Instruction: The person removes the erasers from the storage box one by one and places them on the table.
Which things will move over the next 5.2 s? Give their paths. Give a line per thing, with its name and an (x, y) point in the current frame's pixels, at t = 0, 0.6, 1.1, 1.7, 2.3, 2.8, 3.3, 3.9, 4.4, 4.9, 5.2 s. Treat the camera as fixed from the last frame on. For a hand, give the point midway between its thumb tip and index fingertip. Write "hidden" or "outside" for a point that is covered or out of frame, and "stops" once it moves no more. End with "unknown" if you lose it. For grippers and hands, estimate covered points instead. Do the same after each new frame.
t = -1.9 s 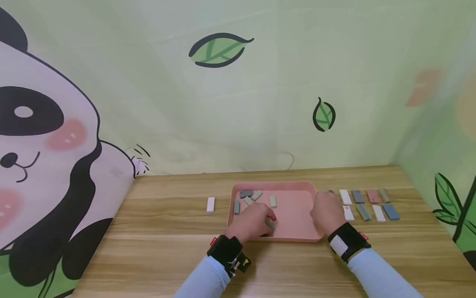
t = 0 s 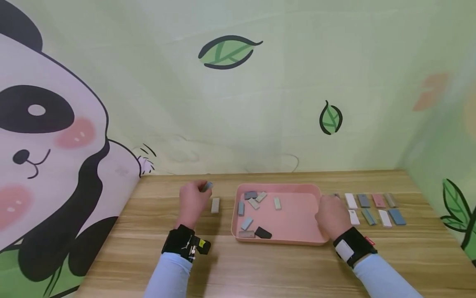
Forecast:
blue-gray eraser: (207, 187) (202, 197) (203, 200) (202, 204) stops
pale green eraser: (277, 204) (277, 204) (277, 204) (277, 204) (277, 204) (279, 203) (281, 202) (252, 195) (228, 189) (196, 195) (192, 199)
left hand: (210, 184) (203, 193) (203, 195) (227, 178) (264, 194) (272, 196) (272, 197) (255, 205) (227, 189) (198, 195) (195, 201)

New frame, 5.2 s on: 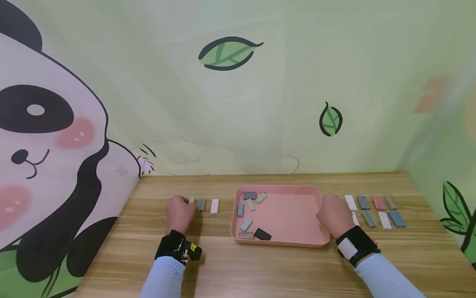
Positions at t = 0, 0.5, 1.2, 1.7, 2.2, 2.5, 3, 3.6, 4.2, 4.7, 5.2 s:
black eraser: (263, 234) (263, 234) (263, 234) (263, 234) (263, 234) (263, 234) (263, 234) (269, 230) (247, 203) (203, 189) (183, 197)
left hand: (194, 202) (196, 204) (222, 186) (254, 206) (266, 221) (266, 222) (266, 225) (266, 226) (248, 201) (207, 186) (187, 193)

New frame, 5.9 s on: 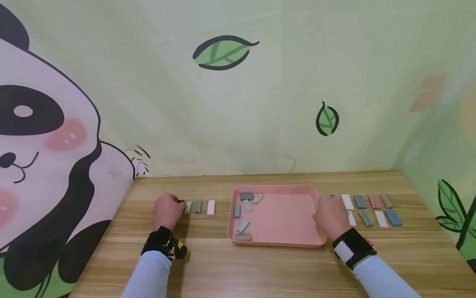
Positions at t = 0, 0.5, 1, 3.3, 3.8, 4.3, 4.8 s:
pale green eraser: (257, 198) (257, 198) (257, 198) (254, 204) (222, 192) (188, 193) (168, 199)
left hand: (184, 197) (199, 183) (235, 180) (252, 201) (222, 188) (190, 189) (172, 195)

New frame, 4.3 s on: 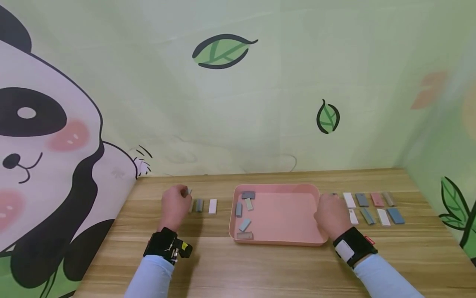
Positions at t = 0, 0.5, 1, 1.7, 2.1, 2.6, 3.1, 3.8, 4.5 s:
pale green eraser: (190, 192) (170, 199) (176, 201) hidden hidden (171, 205) stops
left hand: (191, 188) (174, 195) (177, 198) (177, 192) (204, 183) (237, 202) (247, 221) (246, 226) (247, 226)

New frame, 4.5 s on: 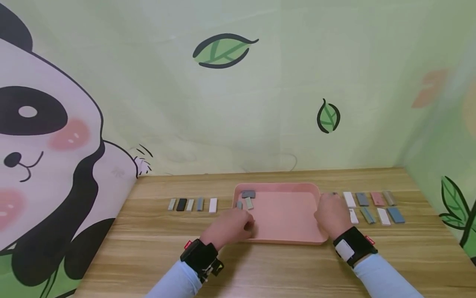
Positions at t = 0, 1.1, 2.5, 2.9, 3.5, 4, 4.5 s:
gray-brown eraser: (249, 229) (207, 203) (209, 221) (209, 223) stops
left hand: (247, 225) (209, 199) (210, 218) (217, 201) (248, 201) (252, 212) (248, 215)

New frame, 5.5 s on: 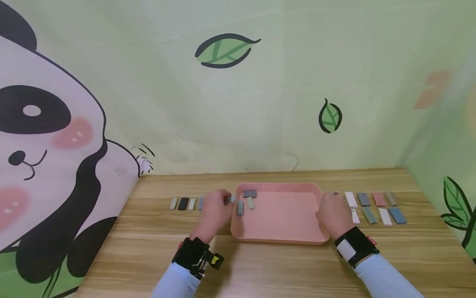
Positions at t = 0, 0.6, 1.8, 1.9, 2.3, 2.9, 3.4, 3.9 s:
light blue eraser: (231, 199) (195, 205) (199, 218) (199, 219) (199, 220) stops
left hand: (232, 196) (197, 202) (201, 214) (201, 210) (216, 194) (249, 196) stops

